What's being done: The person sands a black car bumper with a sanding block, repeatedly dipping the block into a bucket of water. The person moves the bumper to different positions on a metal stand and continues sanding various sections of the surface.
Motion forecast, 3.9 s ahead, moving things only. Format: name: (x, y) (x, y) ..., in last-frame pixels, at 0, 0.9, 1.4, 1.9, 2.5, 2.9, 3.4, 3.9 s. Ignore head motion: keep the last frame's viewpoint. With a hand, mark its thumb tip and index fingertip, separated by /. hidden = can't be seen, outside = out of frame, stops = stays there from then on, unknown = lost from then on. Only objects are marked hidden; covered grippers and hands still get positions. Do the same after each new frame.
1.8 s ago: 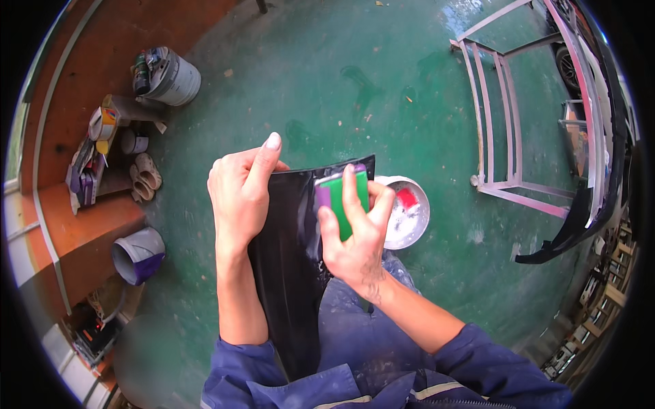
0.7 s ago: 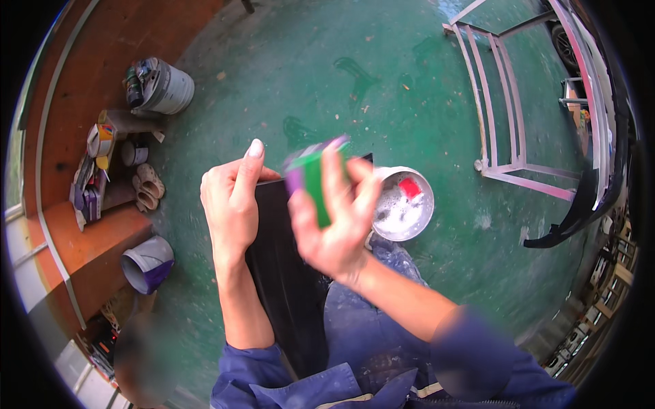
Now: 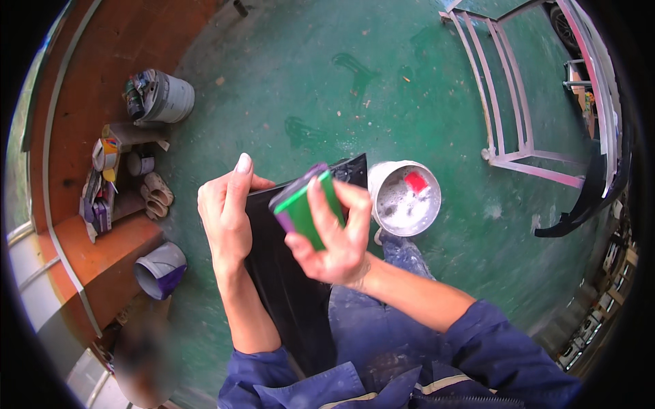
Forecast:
green sanding block with purple sandpaper: (310, 209) (323, 179) (345, 200) (329, 140) (328, 220) (335, 208) (414, 205) (416, 207)
black car bumper panel: (292, 271) (288, 269) (286, 266) (288, 268) (292, 257) (284, 254) (303, 256) (296, 267)
left hand: (241, 155)/(264, 181) (256, 156)/(264, 184) (272, 152)/(274, 185) (258, 149)/(274, 182) (239, 160)/(254, 191) (235, 159)/(251, 190) (225, 183)/(237, 194) (237, 193)/(223, 206)
right hand: (298, 205)/(331, 153) (315, 211)/(319, 163) (331, 217)/(332, 170) (308, 153)/(341, 100) (303, 226)/(336, 181) (315, 208)/(352, 173) (412, 192)/(423, 183) (398, 206)/(397, 194)

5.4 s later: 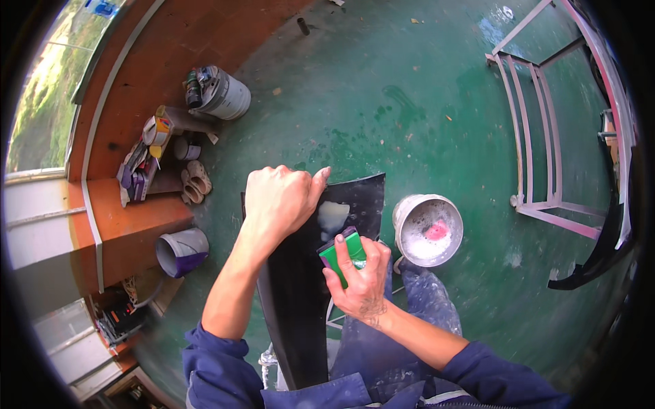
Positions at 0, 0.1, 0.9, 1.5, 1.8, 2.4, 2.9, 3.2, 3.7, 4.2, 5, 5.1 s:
green sanding block with purple sandpaper: (344, 256) (343, 250) (348, 227) (343, 242) (348, 226) (344, 229) (357, 211) (346, 242) (346, 258) (341, 267) (341, 261) (344, 232)
black car bumper panel: (297, 274) (295, 272) (301, 263) (298, 270) (301, 269) (298, 267) (302, 265) (302, 261) (305, 259) (301, 259) (307, 260) (307, 260)
left hand: (328, 173)/(295, 197) (328, 171)/(296, 197) (330, 184)/(298, 206) (323, 187)/(291, 210) (324, 186)/(295, 210) (301, 159)/(293, 200) (297, 156)/(281, 199) (292, 157)/(283, 197) (295, 159)/(285, 197) (289, 161)/(282, 197) (288, 160)/(273, 200) (289, 160)/(273, 200)
right hand: (329, 268)/(337, 235) (329, 261)/(337, 226) (329, 247)/(342, 212) (327, 256)/(340, 220) (327, 239)/(349, 206) (326, 217)/(375, 188) (331, 216)/(369, 187) (322, 256)/(346, 226) (326, 266)/(337, 238) (322, 272)/(333, 245) (323, 271)/(333, 239) (325, 258)/(338, 223)

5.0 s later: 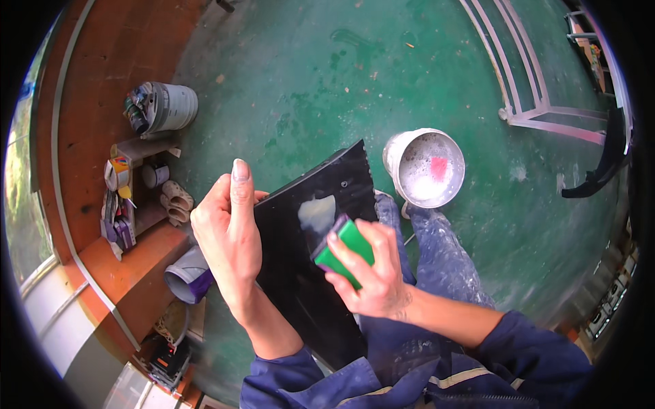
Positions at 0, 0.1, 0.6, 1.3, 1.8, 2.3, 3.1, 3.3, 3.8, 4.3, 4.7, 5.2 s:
green sanding block with purple sandpaper: (345, 251) (337, 216) (354, 256) (346, 237) (346, 192) (340, 206) (346, 214) (338, 194) (331, 171) (337, 215) (352, 231) (339, 164)
black car bumper panel: (304, 269) (304, 269) (304, 267) (306, 272) (307, 274) (307, 273) (312, 271) (287, 271) (293, 273) (294, 275) (310, 267) (312, 270)
left hand: (235, 160)/(240, 210) (237, 159)/(240, 210) (240, 158)/(236, 209) (272, 173)/(256, 207) (273, 172)/(255, 206) (273, 174)/(258, 208) (261, 174)/(241, 212) (245, 177)/(230, 213) (243, 171)/(231, 208) (244, 171)/(238, 208) (252, 169)/(243, 213) (253, 167)/(240, 214)
right hand: (329, 267)/(327, 230) (326, 251)/(326, 210) (337, 268)/(336, 233) (331, 245)/(345, 205) (324, 188)/(352, 153) (325, 208)/(347, 168) (327, 224)/(344, 185) (313, 211)/(336, 171) (313, 185)/(342, 146) (316, 222)/(342, 182) (330, 236)/(345, 196) (328, 191)/(334, 148)

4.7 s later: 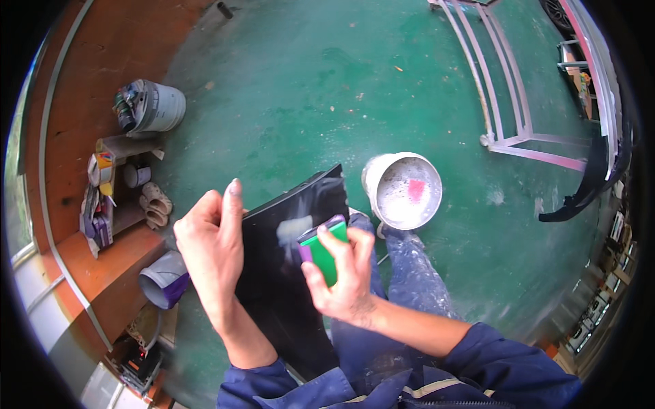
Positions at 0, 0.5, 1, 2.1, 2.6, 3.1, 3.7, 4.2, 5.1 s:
green sanding block with purple sandpaper: (326, 249) (318, 184) (332, 214) (293, 206) (307, 207) (348, 204) (366, 208) (327, 207) (332, 194)
black car bumper panel: (285, 281) (287, 284) (263, 283) (288, 299) (305, 291) (305, 284) (311, 284) (316, 286) (320, 280)
left hand: (234, 183)/(223, 225) (236, 182)/(221, 226) (210, 176)/(229, 223) (334, 253)/(318, 213) (351, 240)/(342, 212) (359, 235)/(347, 213) (365, 233)/(352, 214) (368, 236)/(355, 219) (374, 234)/(365, 213)
right hand: (305, 252)/(321, 216) (306, 209)/(314, 169) (327, 242)/(304, 226) (312, 216)/(274, 224) (333, 210)/(294, 223) (359, 205)/(322, 222) (371, 213)/(340, 223) (353, 218)/(315, 223) (337, 199)/(296, 197)

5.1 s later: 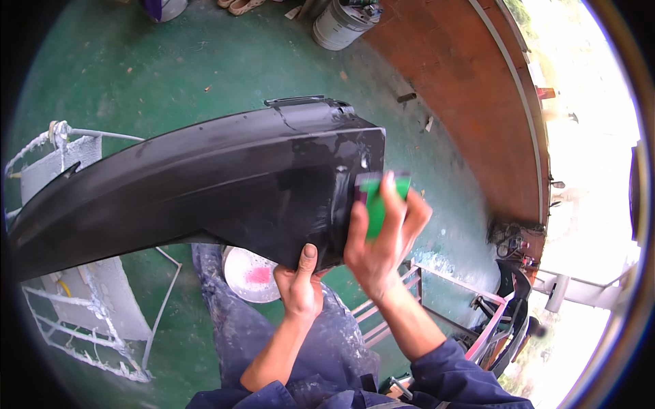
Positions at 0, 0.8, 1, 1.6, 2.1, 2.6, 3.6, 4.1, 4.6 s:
green sanding block with purple sandpaper: (382, 202) (390, 192) (385, 197) (387, 203) (382, 202) (378, 209) (380, 214) (387, 205) (393, 188)
left hand: (305, 246)/(311, 231) (307, 248)/(308, 235) (308, 248)/(309, 234) (300, 245)/(306, 234) (302, 247)/(305, 233) stops
right hand: (359, 206)/(391, 175) (361, 198)/(399, 170) (361, 200)/(395, 171) (364, 185)/(407, 159) (351, 211)/(386, 185) (355, 201)/(392, 171) (355, 209)/(391, 181) (360, 209)/(392, 182) (365, 183)/(408, 154)

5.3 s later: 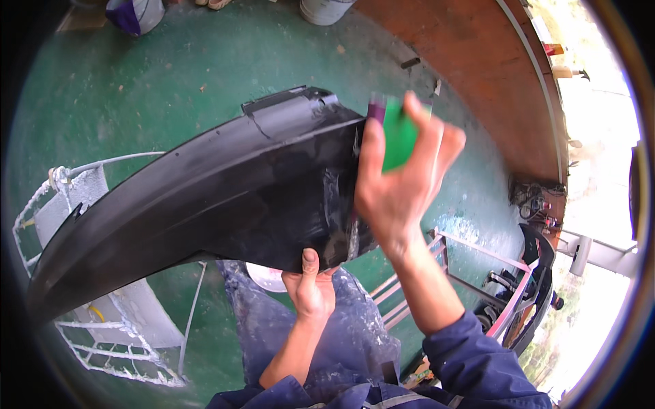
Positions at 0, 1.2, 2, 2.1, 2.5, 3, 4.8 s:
green sanding block with purple sandpaper: (395, 135) (384, 236) (391, 193) (383, 229) (357, 230) (363, 225) (383, 221)
left hand: (309, 250)/(309, 233) (310, 252)/(308, 230) (310, 253)/(306, 232) (312, 251)/(308, 230) (300, 260)/(313, 234) (300, 260)/(313, 235) (311, 259)/(307, 235)
right hand: (374, 147)/(415, 112) (358, 236)/(381, 209) (364, 210)/(385, 179) (363, 233)/(374, 205) (341, 242)/(343, 215) (340, 242)/(354, 212) (369, 236)/(367, 214)

